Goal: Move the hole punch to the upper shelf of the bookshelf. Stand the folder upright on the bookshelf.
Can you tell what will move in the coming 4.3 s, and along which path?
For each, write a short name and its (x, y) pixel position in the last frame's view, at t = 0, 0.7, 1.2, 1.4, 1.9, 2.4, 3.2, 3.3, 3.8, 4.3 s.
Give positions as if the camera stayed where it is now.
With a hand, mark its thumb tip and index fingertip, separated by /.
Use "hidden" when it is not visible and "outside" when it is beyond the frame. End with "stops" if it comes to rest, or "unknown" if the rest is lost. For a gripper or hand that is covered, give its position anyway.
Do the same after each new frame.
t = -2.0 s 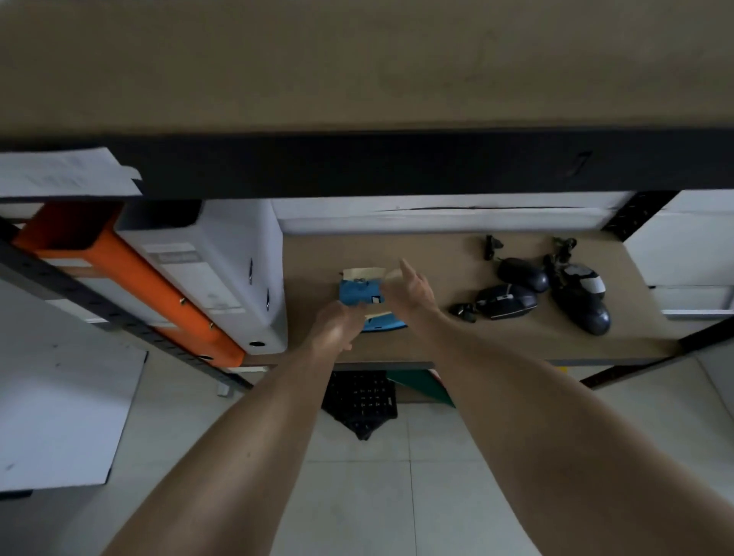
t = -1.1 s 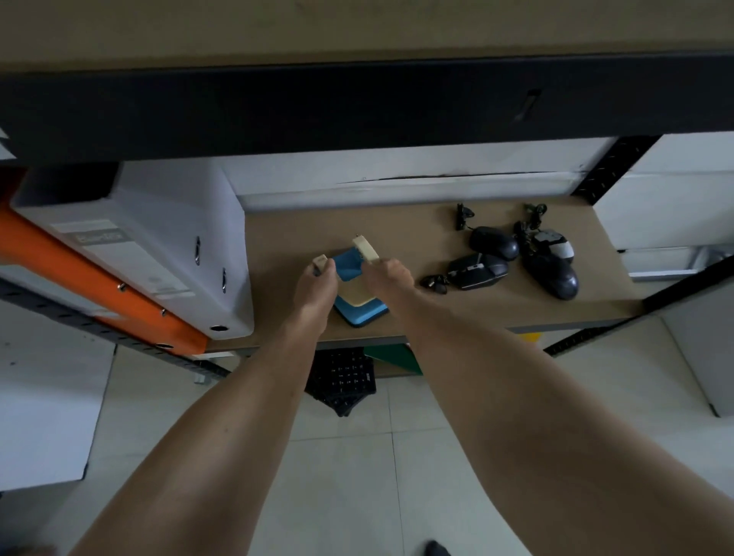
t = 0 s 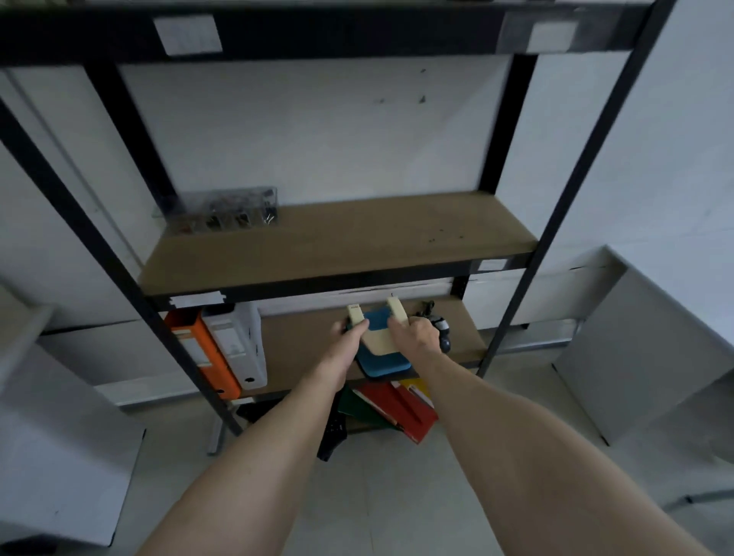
blue and cream hole punch: (380, 344) (458, 227) (470, 219) (468, 215) (461, 204) stops
left hand: (368, 321)/(356, 321) (453, 201)/(445, 209) (465, 194)/(462, 202) (462, 189)/(458, 199) (456, 178)/(447, 188) (453, 171)/(439, 188) (367, 250)/(350, 250) (361, 264)/(348, 267) (367, 345)/(358, 350) (352, 376)/(340, 377)
right hand: (391, 318)/(398, 330) (479, 201)/(478, 212) (489, 195)/(484, 205) (487, 190)/(481, 200) (480, 180)/(474, 191) (483, 168)/(482, 185) (378, 242)/(386, 245) (370, 258)/(378, 262) (382, 349)/(387, 337) (373, 374)/(378, 358)

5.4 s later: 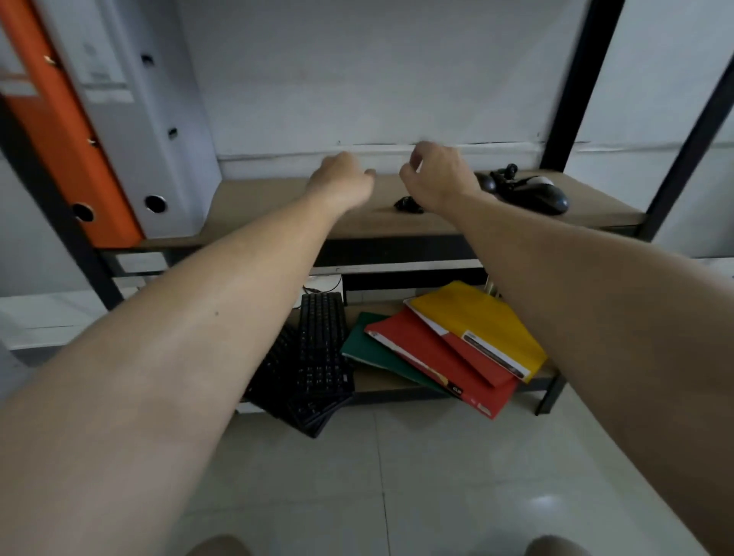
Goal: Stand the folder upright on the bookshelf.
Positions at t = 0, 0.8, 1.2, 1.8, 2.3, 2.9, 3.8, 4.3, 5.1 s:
red folder with narrow spine label: (430, 355) (430, 355) (418, 337) (421, 330) (397, 323) (388, 306) outside (236, 69) (169, 53)
left hand: (370, 171)/(355, 183) (400, 331)/(389, 341) (402, 336)/(396, 351) (405, 321)/(402, 336) (387, 313)/(380, 318) (355, 294)/(338, 303) outside (221, 33)/(207, 49) (204, 76)/(144, 24)
right hand: (411, 165)/(414, 170) (422, 358)/(426, 346) (424, 372)/(429, 357) (419, 347)/(426, 345) (418, 349)/(416, 333) (406, 320)/(393, 291) (332, 88)/(341, 94) (245, 219)/(259, 153) (213, 188)/(217, 146)

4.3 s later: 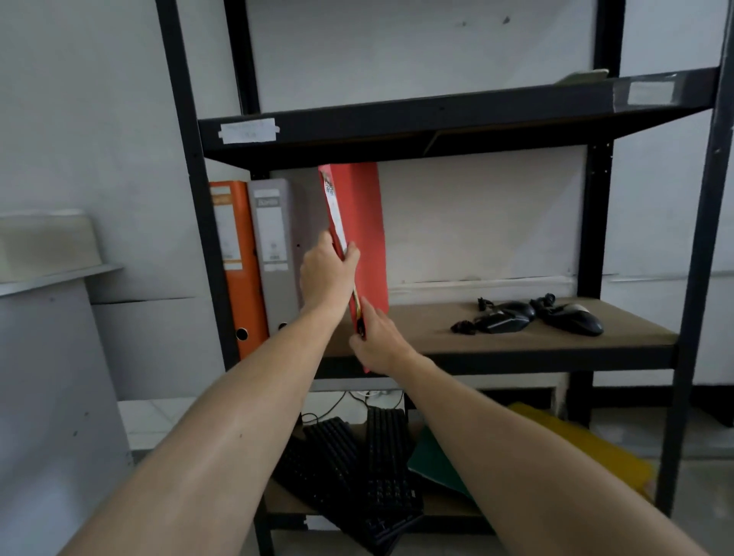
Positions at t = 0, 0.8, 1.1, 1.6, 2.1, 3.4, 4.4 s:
red folder with narrow spine label: (359, 258) (316, 247) (314, 247) (317, 256) (311, 252) stops
red folder with white and blue spine label: hidden hidden hidden hidden hidden (545, 461) (498, 431)
left hand: (351, 240)/(342, 247) (329, 253)/(302, 231) (324, 261)/(301, 224) (320, 265)/(306, 235) (388, 340)/(389, 340) (494, 446)/(497, 455) (485, 438)/(479, 437)
right hand: (350, 339)/(360, 296) (323, 318)/(327, 291) (323, 314)/(328, 285) (330, 313)/(337, 295) (406, 353)/(408, 361) (531, 477)/(530, 462) (520, 456)/(514, 450)

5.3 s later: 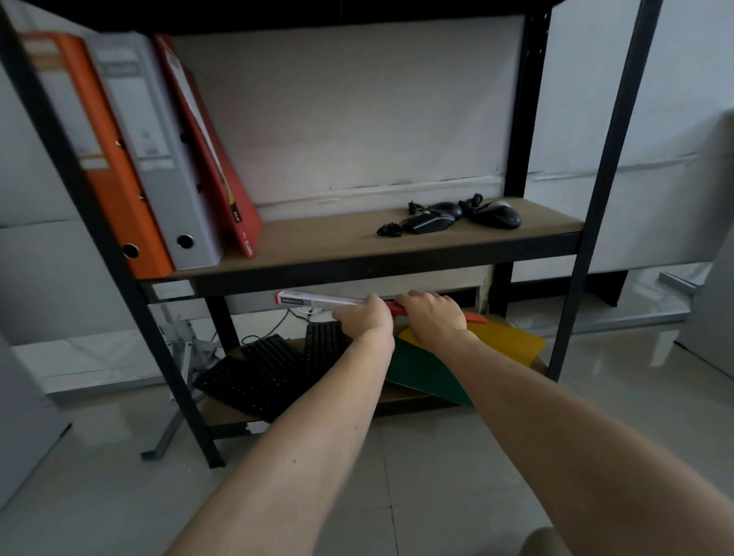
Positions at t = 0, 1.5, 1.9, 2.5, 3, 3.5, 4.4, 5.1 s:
red folder with white and blue spine label: (388, 307) (240, 107) (238, 118) (216, 129) (217, 135) (209, 121) stops
green folder: (422, 373) (422, 373) (422, 373) (422, 373) (422, 373) (422, 373) (422, 373) (415, 357)
left hand: (368, 298)/(350, 305) (274, 141)/(263, 139) (271, 146)/(240, 119) (254, 162)/(203, 112) (256, 160)/(214, 110) (318, 226)/(312, 222) (382, 365)/(376, 367) (388, 336)/(383, 353)
right hand: (411, 321)/(398, 298) (281, 225)/(281, 191) (273, 219)/(274, 185) (255, 215)/(259, 186) (273, 214)/(292, 194) (350, 248)/(346, 248) (399, 376)/(399, 360) (403, 367)/(401, 367)

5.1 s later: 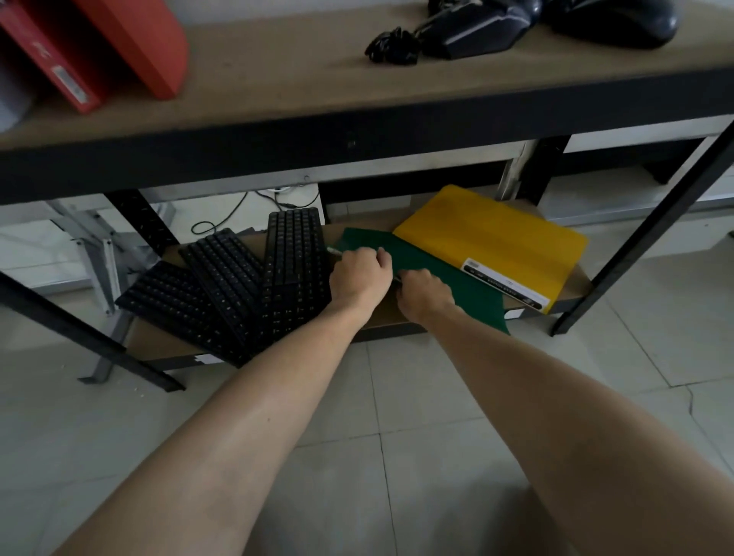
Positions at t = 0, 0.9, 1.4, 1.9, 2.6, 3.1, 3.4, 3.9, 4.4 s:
green folder: (419, 273) (382, 266) (365, 246) (292, 42) outside outside outside outside outside
left hand: (382, 246)/(374, 271) (350, 249)/(349, 246) (349, 215)/(348, 214) outside unknown
right hand: (401, 286)/(398, 283) (405, 271)/(397, 257) (401, 231)/(369, 201) (467, 40)/outside outside (191, 10)/outside (186, 6)/outside outside outside

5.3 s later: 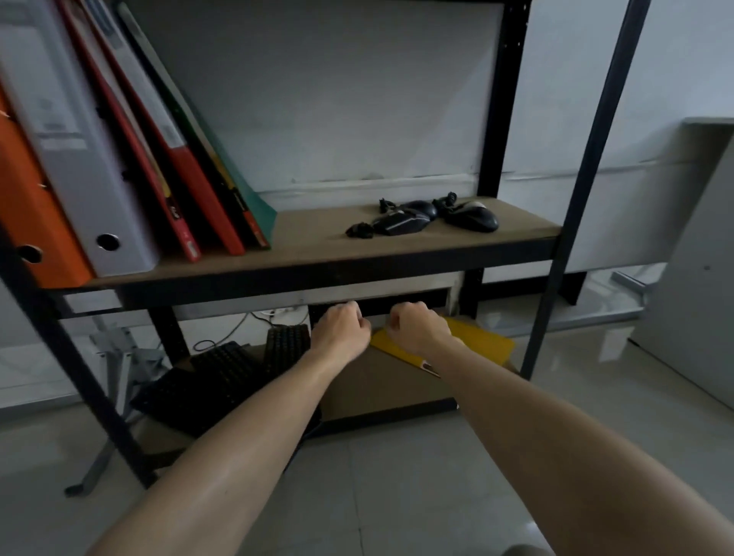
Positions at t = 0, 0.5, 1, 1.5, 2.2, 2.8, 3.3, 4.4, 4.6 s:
yellow folder: (459, 343) (459, 343) (459, 343) (435, 302) (420, 292) (420, 340) (333, 176) (200, 75) (206, 88)
left hand: (364, 316)/(359, 321) (401, 334)/(398, 340) (402, 347)/(400, 356) (404, 343)/(402, 356) (399, 337)/(400, 342) (374, 294)/(373, 302) (374, 131)/(364, 162) (239, 92)/(226, 108) (243, 111)/(207, 96)
right hand: (388, 326)/(390, 326) (425, 356)/(421, 346) (432, 370)/(432, 359) (428, 367)/(436, 355) (428, 351)/(425, 344) (416, 306)/(404, 294) (410, 205)/(402, 201) (270, 229)/(275, 192) (268, 224)/(270, 189)

